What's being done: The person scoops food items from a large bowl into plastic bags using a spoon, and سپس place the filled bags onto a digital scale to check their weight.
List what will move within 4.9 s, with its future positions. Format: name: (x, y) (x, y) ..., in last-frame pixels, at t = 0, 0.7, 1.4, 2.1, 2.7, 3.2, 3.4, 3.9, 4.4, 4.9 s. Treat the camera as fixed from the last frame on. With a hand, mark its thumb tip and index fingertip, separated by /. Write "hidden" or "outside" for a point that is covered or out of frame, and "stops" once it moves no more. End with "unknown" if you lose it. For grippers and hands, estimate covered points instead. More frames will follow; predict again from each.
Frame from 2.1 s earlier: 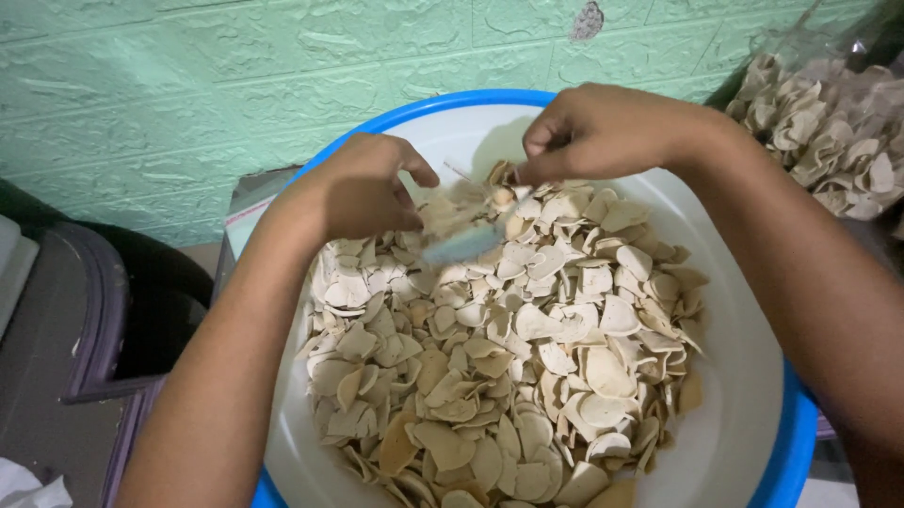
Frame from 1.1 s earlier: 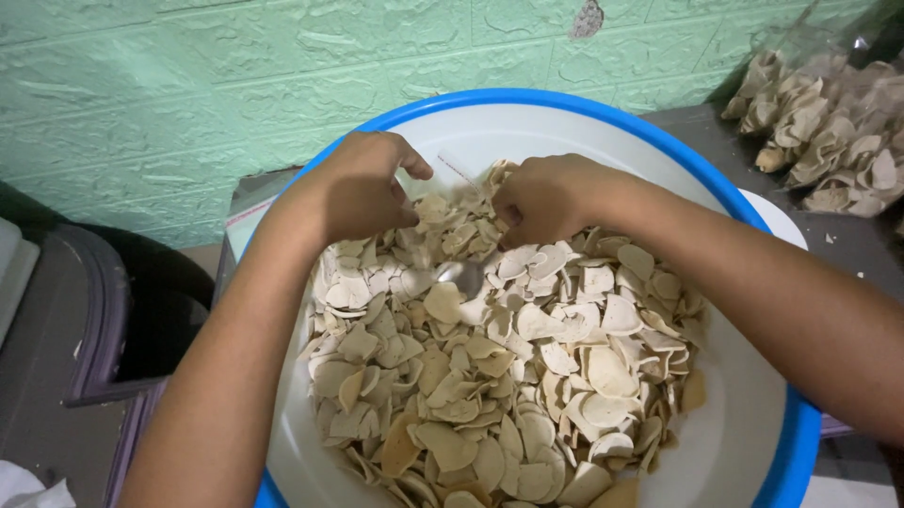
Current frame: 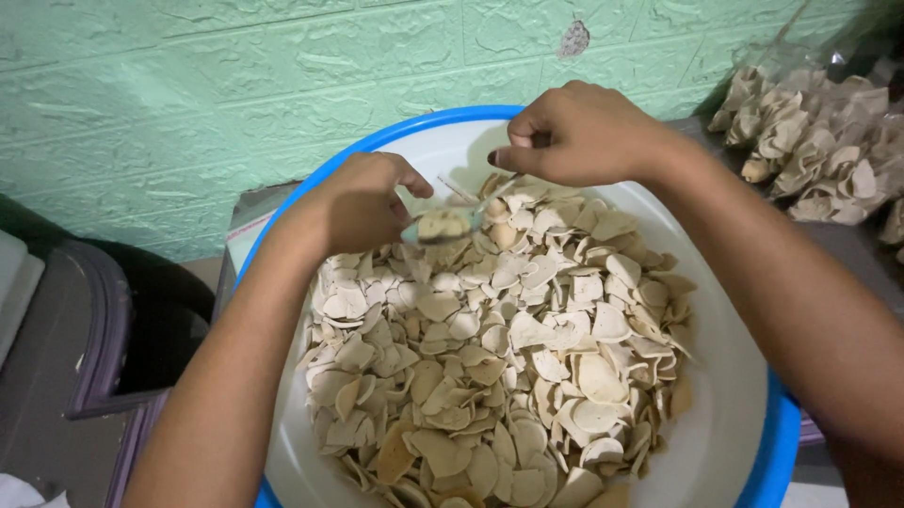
metal spoon: (476, 213) (415, 188) (485, 59) outside (666, 178) (615, 288) (567, 297) (638, 265) (542, 251) (495, 260)
clear plastic bag of chips: (436, 240) (457, 241) (468, 206) (448, 147) (447, 128) (402, 200) (419, 177) (413, 197) (406, 211) (401, 208)
left hand: (401, 224)/(429, 199) (443, 247)/(454, 207) (443, 224)/(420, 126) (470, 214)/(466, 153) (460, 168)/(452, 127) (429, 261)/(408, 195) (442, 226)/(433, 171) (444, 259)/(421, 189) (426, 237)/(417, 206) (424, 234)/(408, 202)
right hand: (495, 157)/(551, 167) (480, 231)/(483, 223) (486, 137)/(474, 130) outside/(585, 12) (723, 146)/(767, 190) (663, 281)/(685, 298) (599, 291)/(608, 302) (685, 236)/(708, 230) (588, 227)/(591, 226) (541, 247)/(529, 246)

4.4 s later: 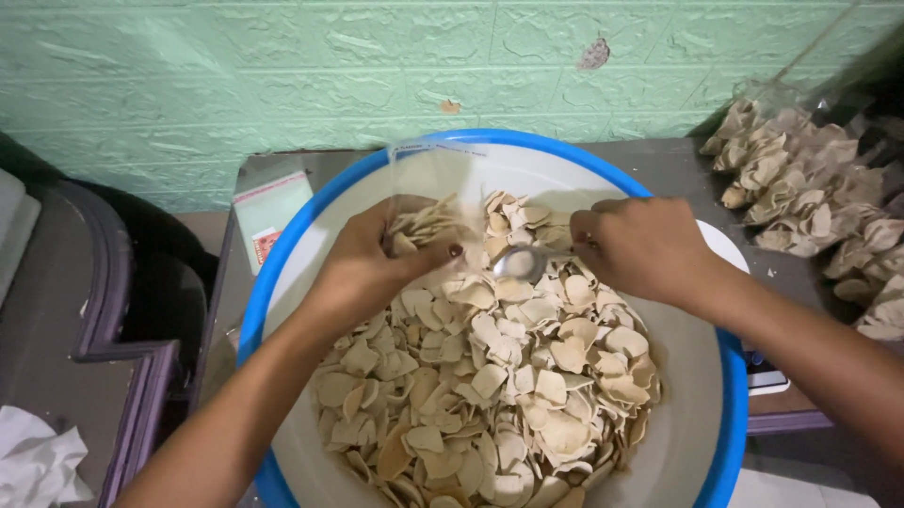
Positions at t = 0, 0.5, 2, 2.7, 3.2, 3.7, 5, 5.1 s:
metal spoon: (542, 258) (499, 261) (474, 323) (499, 328) (525, 184) (503, 151) (455, 150) (490, 142)
clear plastic bag of chips: (434, 219) (428, 215) (427, 222) (431, 220) (441, 230) (441, 227) (448, 215) (473, 217)
left hand: (452, 247)/(441, 212) (451, 245)/(433, 207) (451, 252)/(432, 198) (445, 264)/(435, 205) (456, 286)/(443, 213) (457, 278)/(446, 211) (444, 267)/(431, 190) (438, 268)/(434, 194)
right hand: (586, 244)/(589, 242) (543, 255)/(531, 252) (516, 300)/(508, 300) (546, 297)/(528, 303) (598, 157)/(585, 157) (584, 111)/(581, 139) (501, 195)/(496, 199) (531, 193)/(527, 200)

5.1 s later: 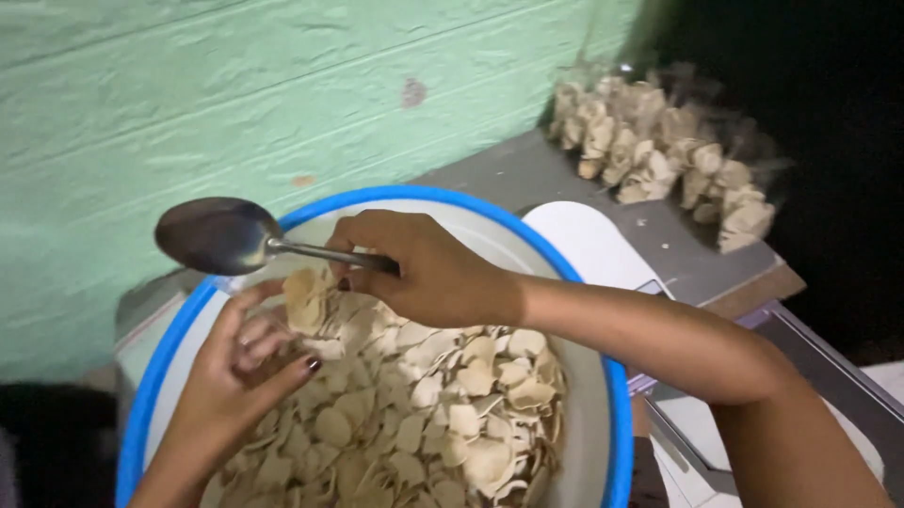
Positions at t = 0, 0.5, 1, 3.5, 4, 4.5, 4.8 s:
metal spoon: (275, 246) (648, 84) (591, 167) (696, 167) (763, 190) (711, 182) (693, 187)
clear plastic bag of chips: (314, 306) (584, 182) (576, 245) (590, 167) (669, 178) (653, 182) (651, 187)
left hand: (312, 361)/(286, 289) (272, 374)/(268, 309) (266, 372)/(265, 316) (237, 368)/(259, 342) (232, 371)/(257, 347) (234, 375)/(260, 352) (237, 384)/(258, 354)
right hand: (341, 272)/(338, 281) (635, 155)/(625, 139) (600, 214)/(593, 214) (626, 178)/(624, 166) (700, 181)/(712, 177) (681, 194)/(683, 175) (676, 201)/(682, 170)

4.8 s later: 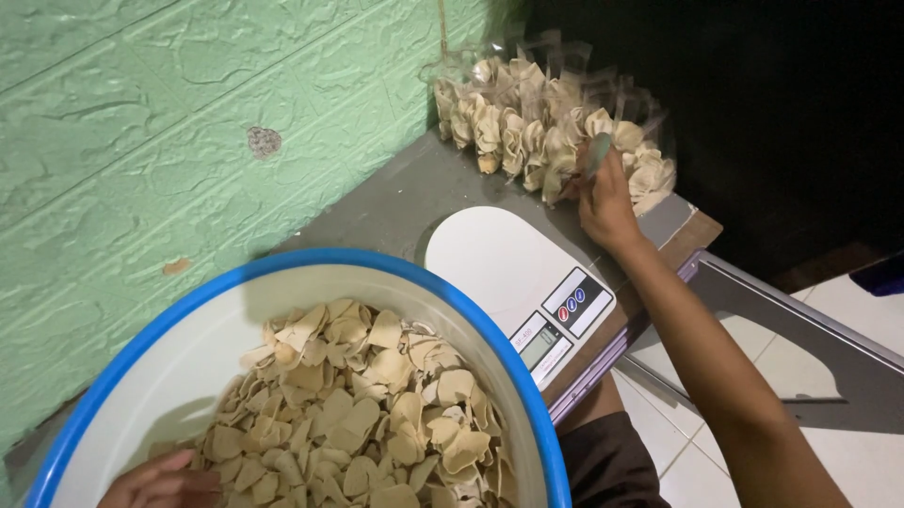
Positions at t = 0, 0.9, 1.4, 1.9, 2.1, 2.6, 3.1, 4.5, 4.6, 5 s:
metal spoon: (596, 158) (638, 133) (179, 434) (224, 425) (227, 428) (79, 406) (166, 355) (228, 474) (242, 482) (278, 406)
clear plastic bag of chips: (559, 164) (531, 208) stops
clear plastic bag of chips: hidden hidden hidden hidden hidden outside outside (251, 503) (254, 500) (258, 449)
left hand: (169, 497)/(192, 450) outside/(98, 456) outside outside outside outside outside/(89, 455) outside/(211, 453) outside/(190, 460) outside/(147, 482)
right hand: (584, 174)/(581, 143) (586, 153)/(568, 161) (176, 391)/(191, 355) (213, 391)/(225, 360) (218, 392)/(221, 364) (167, 424)/(137, 388) (228, 436)/(240, 436) outside/(216, 446) outside/(223, 440) (340, 453)/(270, 369)

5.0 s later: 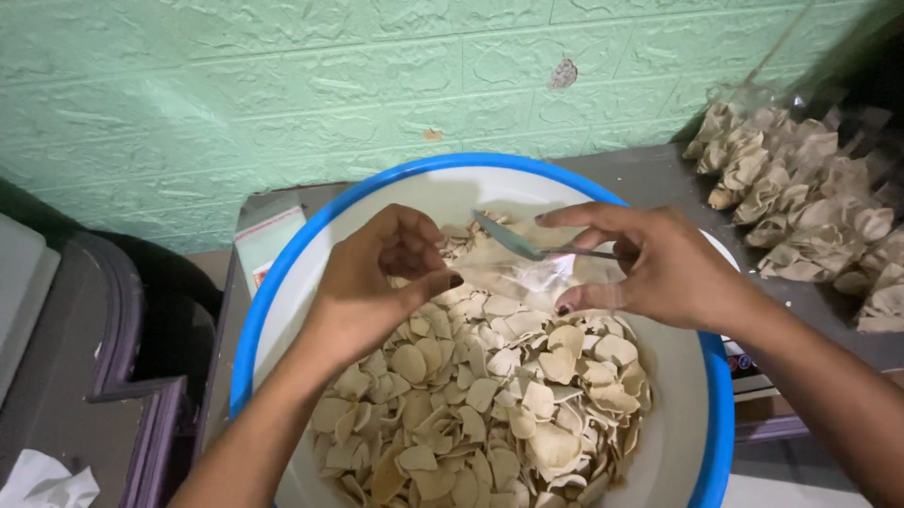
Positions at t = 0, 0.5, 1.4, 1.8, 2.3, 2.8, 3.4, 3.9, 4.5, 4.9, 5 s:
metal spoon: (540, 253) (541, 246) (531, 251) (574, 211) (581, 270) (524, 360) (530, 321) (502, 309) (498, 332) (519, 326) (528, 320)
clear plastic bag of chips: (516, 271) (523, 284) (477, 290) (466, 296) (464, 301) (455, 282) (455, 280) (441, 273) (450, 283) stops
left hand: (453, 286)/(441, 243) (471, 319)/(466, 254) (476, 328)/(482, 248) (453, 339)/(472, 269) (449, 331)/(454, 295) (438, 306)/(436, 304) (449, 321)/(432, 327) (437, 310)/(422, 311) (441, 303)/(431, 302) (446, 305)/(434, 298) (444, 304)/(436, 293)
right hand: (565, 313)/(549, 223) (559, 326)/(546, 234) (573, 263)/(557, 242) (639, 197)/(625, 212) (628, 261)/(646, 273) (553, 337)/(556, 339) (567, 299)/(565, 308) (529, 295)/(538, 290) (516, 316)/(517, 314) (537, 312)/(540, 309) (547, 304)/(549, 303)

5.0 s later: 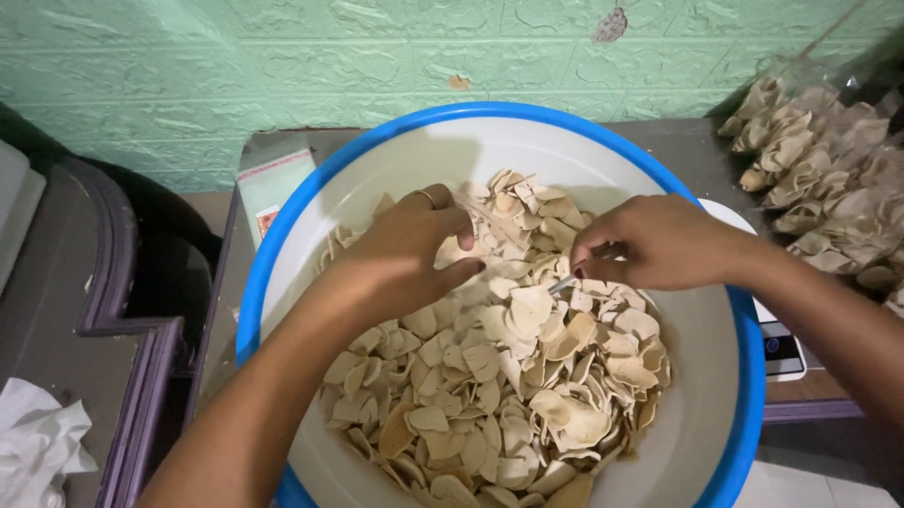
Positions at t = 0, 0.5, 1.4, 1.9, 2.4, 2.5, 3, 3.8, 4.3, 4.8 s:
metal spoon: (555, 288) (601, 219) (509, 220) (591, 218) (523, 312) (520, 313) (493, 359) (518, 188) (579, 223) (584, 274)
clear plastic bag of chips: (482, 243) (479, 259) (473, 274) (471, 250) (469, 249) (470, 248) (468, 249) (478, 255) (470, 247) (471, 249)
left hand: (471, 263)/(462, 251) (467, 248)/(467, 265) (479, 247)/(485, 258) (459, 239)/(466, 245) (456, 239)/(460, 241) (455, 237)/(460, 239) (457, 239)/(461, 241) (476, 254)/(478, 259) (463, 243)/(471, 248) (465, 244)/(472, 248)
right hand: (579, 272)/(579, 271) (648, 203)/(632, 203) (537, 191)/(555, 206) (620, 198)/(645, 202) (551, 292)/(555, 290) (550, 295)/(550, 295) (526, 331)/(520, 329) (541, 159)/(579, 175) (625, 201)/(634, 197) (611, 244)/(623, 246)

